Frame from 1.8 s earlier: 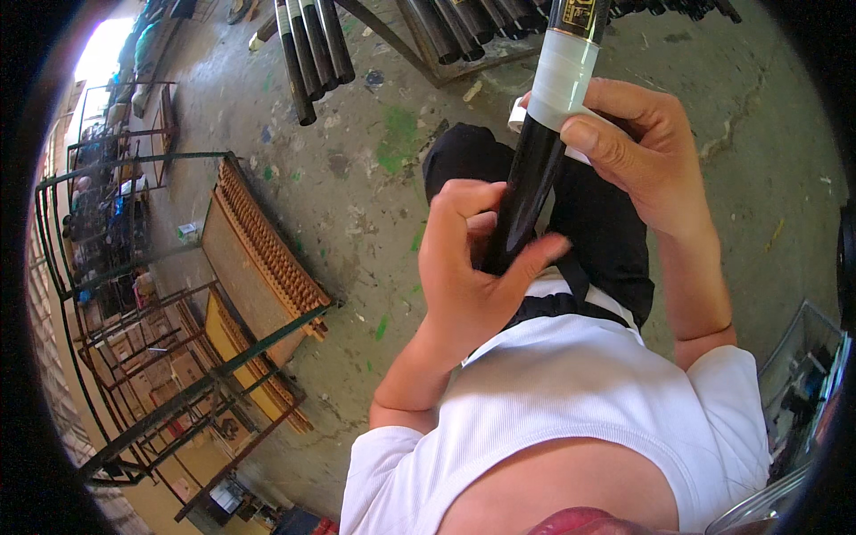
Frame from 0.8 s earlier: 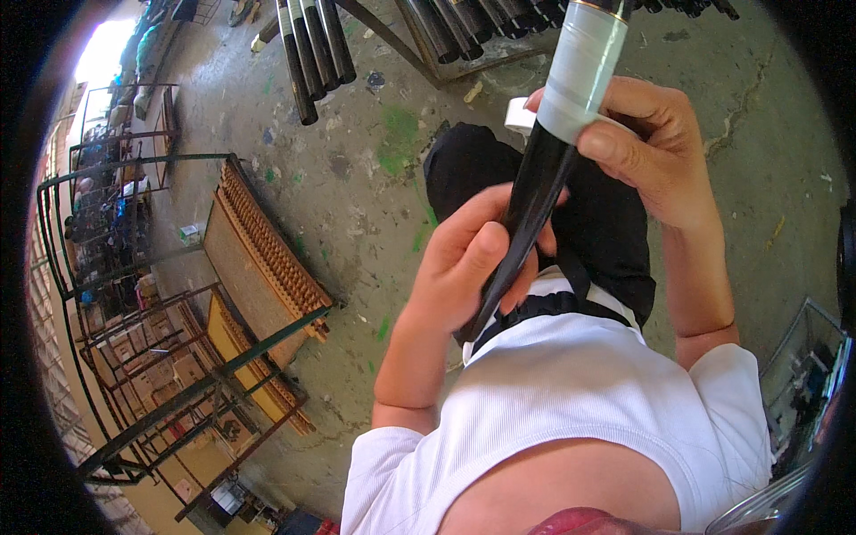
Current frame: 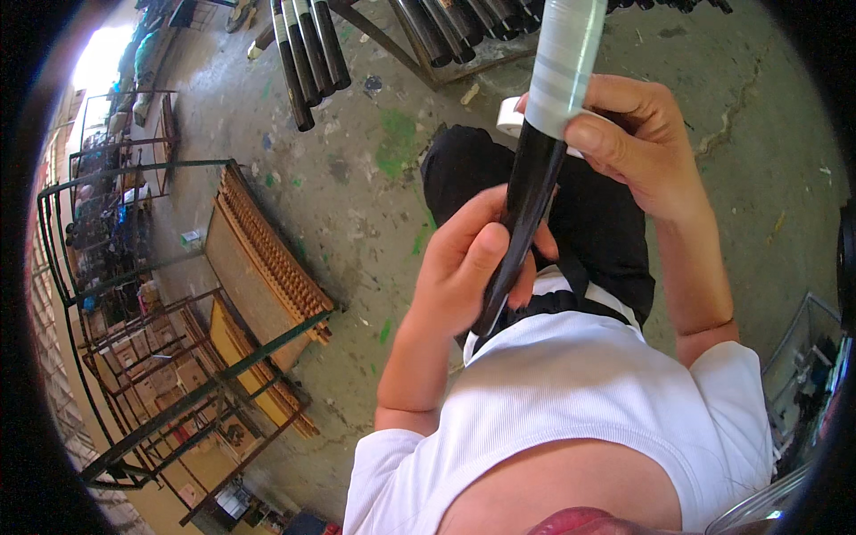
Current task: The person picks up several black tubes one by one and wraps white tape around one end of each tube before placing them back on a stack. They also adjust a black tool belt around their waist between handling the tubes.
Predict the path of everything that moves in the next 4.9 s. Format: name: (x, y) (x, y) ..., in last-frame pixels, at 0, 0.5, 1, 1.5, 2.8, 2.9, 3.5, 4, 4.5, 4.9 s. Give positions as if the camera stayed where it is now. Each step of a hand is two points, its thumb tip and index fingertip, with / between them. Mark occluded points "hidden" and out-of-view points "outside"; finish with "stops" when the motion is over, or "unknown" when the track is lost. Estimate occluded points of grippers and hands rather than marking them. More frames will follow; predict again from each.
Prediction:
black tube with white tape band: (564, 64) (569, 65) (574, 74) (571, 74) (541, 64) (556, 62) outside outside outside hidden
roll of white tape: (512, 118) (519, 118) (525, 124) (526, 128) (570, 131) (492, 137) (577, 172) (557, 168) stops
left hand: (507, 238)/(532, 192) (541, 249)/(513, 185) (571, 272)/(500, 190) (561, 237)/(496, 180) (545, 238)/(511, 162) (531, 246)/(525, 161) (402, 127)/(360, 73) (315, 31)/(293, 31) (318, 20)/(285, 21) unknown
right hand: (564, 138)/(535, 125) (565, 141)/(540, 120) (567, 153)/(543, 110) (554, 155)/(545, 143) (572, 147)/(530, 115) (535, 147)/(504, 136) (600, 132)/(586, 146) (574, 139)/(559, 143) stops

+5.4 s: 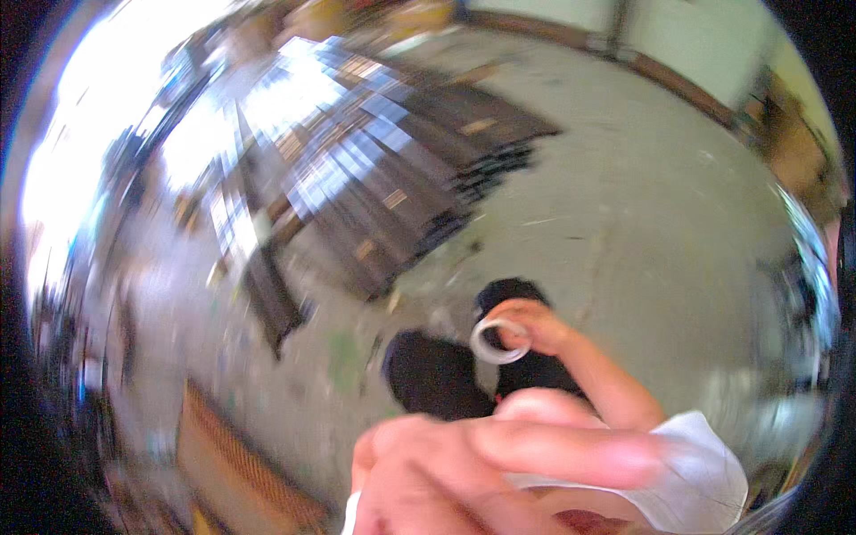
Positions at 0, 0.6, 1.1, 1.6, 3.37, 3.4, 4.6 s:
roll of white tape: (500, 341) (509, 340) (507, 342) (500, 347) (521, 350) (522, 350) hidden
left hand: (322, 455)/(420, 368) (405, 321)/(419, 335) (454, 368)/(459, 378) (436, 397)/(440, 406) (438, 432)/(441, 439) (434, 438)/(437, 445) (436, 476)/(432, 480)
right hand: (504, 314)/(489, 318) (516, 312)/(501, 313) (514, 313)/(498, 314) (504, 324)/(488, 322) (522, 334)/(507, 329) (524, 336)/(509, 331) (613, 498)/(614, 497)

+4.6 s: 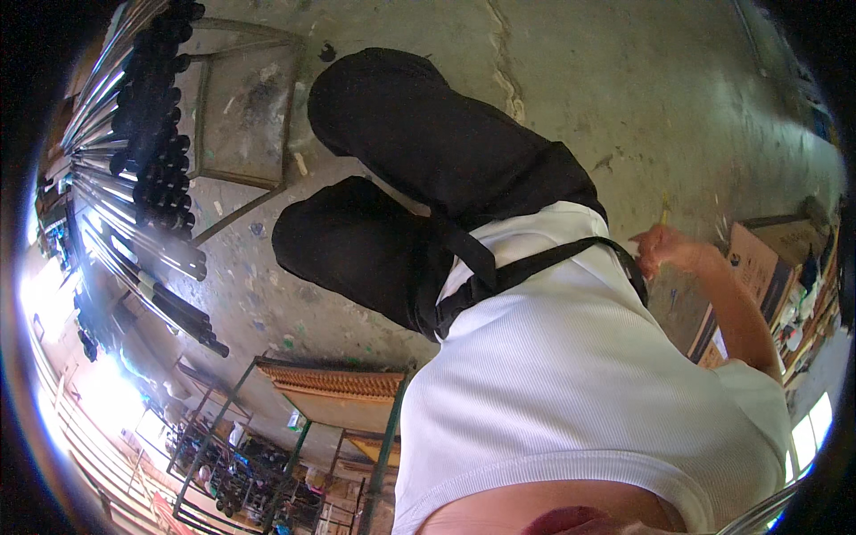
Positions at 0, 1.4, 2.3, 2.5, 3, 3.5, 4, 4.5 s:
roll of white tape: hidden (485, 270) (522, 235) (546, 206) (493, 255) (468, 203) (475, 217) (462, 236)
left hand: (422, 333)/(424, 336) (480, 338)/(458, 314) (484, 334)/(460, 309) (479, 341)/(458, 314) (478, 334)/(450, 318) (437, 336)/(420, 300) (453, 310)/(430, 265) (484, 300)/(459, 264)
right hand: (640, 278)/(643, 273) (504, 313)/(471, 284) (544, 257)/(489, 236) (546, 225)/(515, 214) (509, 305)/(501, 282) (496, 253)/(471, 238) (488, 281)/(481, 283) (473, 299)/(463, 299)

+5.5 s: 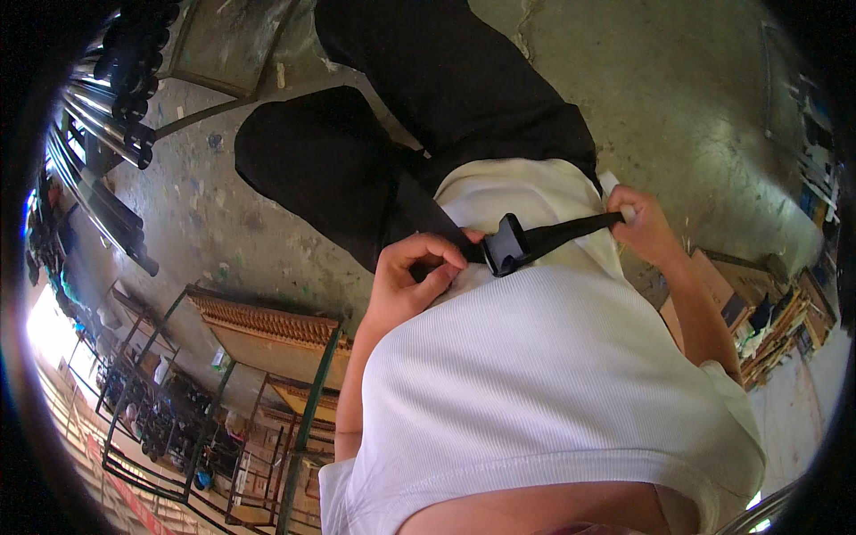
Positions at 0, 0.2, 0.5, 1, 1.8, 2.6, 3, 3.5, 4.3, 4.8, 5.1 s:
roll of white tape: (613, 191) (629, 171) (578, 183) (543, 174) (515, 164) (618, 201) (653, 197) (414, 163) (416, 140) (404, 162) (410, 153)
left hand: (455, 267)/(463, 265) (457, 265)/(460, 244) (458, 244)/(455, 224) (463, 253)/(449, 195) (445, 266)/(464, 222) (451, 252)/(454, 253) (389, 235)/(413, 238) (379, 218)/(406, 226) (428, 281)/(404, 209) (417, 267)/(408, 222) (419, 263)/(412, 220)
right hand: (611, 229)/(613, 218) (630, 231)/(637, 216) (586, 247)/(590, 232) (536, 242)/(527, 234) (518, 236)/(480, 228) (601, 228)/(600, 219) (639, 265)/(647, 254) (434, 236)/(415, 205) (436, 218)/(425, 205) (431, 217)/(404, 175) (425, 192)/(416, 178)

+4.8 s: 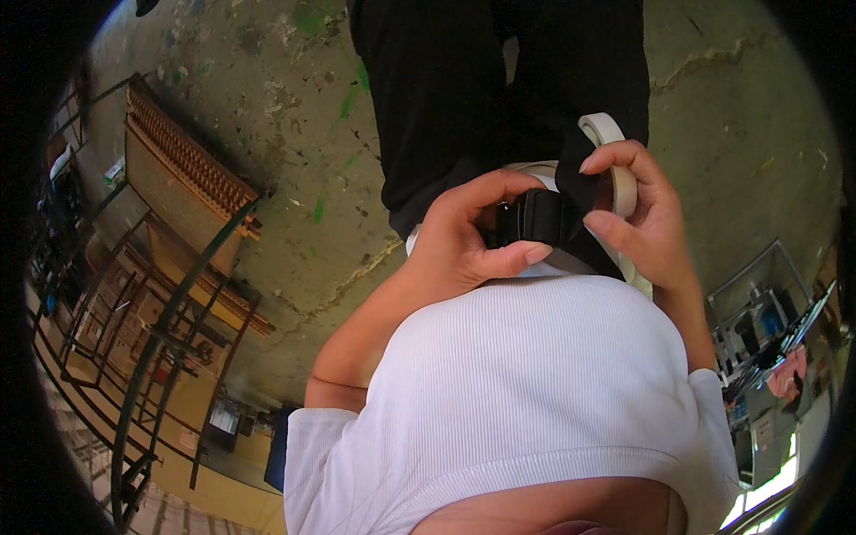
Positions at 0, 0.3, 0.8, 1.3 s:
roll of white tape: (609, 160) (614, 158) (664, 157) (597, 187)
right hand: (588, 222)/(591, 166) (597, 197)/(594, 176) (613, 209)/(607, 164) (585, 226)/(588, 215)

